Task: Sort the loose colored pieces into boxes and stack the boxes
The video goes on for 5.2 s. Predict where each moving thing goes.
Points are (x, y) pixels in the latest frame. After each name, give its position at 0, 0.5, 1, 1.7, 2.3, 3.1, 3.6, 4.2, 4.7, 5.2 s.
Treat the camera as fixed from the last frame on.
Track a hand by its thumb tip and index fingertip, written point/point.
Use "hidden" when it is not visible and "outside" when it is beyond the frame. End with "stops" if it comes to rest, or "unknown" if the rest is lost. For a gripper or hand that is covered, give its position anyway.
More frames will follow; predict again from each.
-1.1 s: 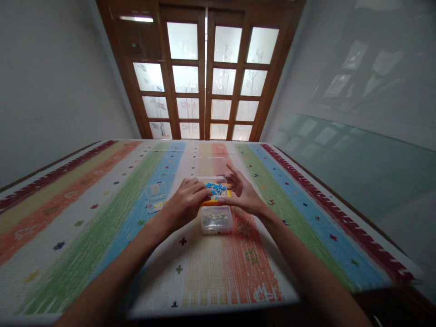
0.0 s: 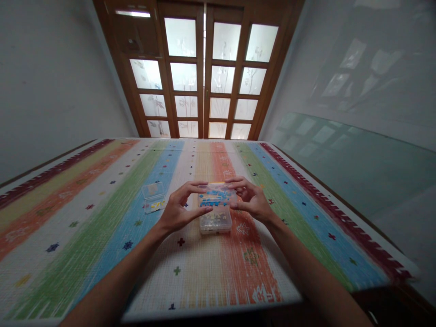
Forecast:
clear plastic box with blue pieces: (215, 195) (214, 196) (214, 198) (215, 211) (215, 215) (216, 220) stops
small clear box with yellow pieces: (153, 198) (153, 198) (153, 198) (153, 198) (153, 198) (153, 198) (172, 190) (215, 196) (216, 198) (215, 203)
left hand: (210, 210)/(205, 195) (209, 210)/(206, 196) (210, 211)/(211, 196) (206, 223)/(209, 195) (206, 230)/(210, 197) (155, 211)/(145, 183) (170, 203)/(162, 175) (208, 209)/(207, 184) (208, 210)/(213, 196) (207, 213)/(212, 195)
right hand: (231, 208)/(231, 190) (229, 211)/(226, 189) (223, 210)/(219, 197) (224, 224)/(221, 195) (223, 229)/(220, 199) (224, 230)/(222, 197) (224, 221)/(224, 187) (223, 210)/(222, 184) (225, 209)/(224, 199) (226, 211)/(222, 199)

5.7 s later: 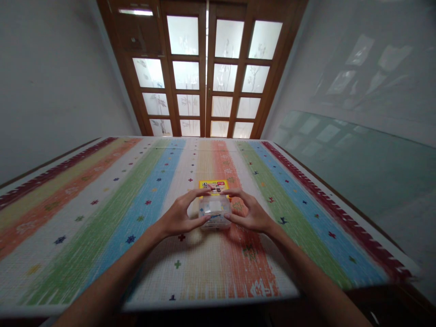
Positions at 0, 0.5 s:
left hand: (207, 218)/(212, 191) (205, 237)/(205, 193)
right hand: (226, 215)/(223, 194) (227, 236)/(224, 194)

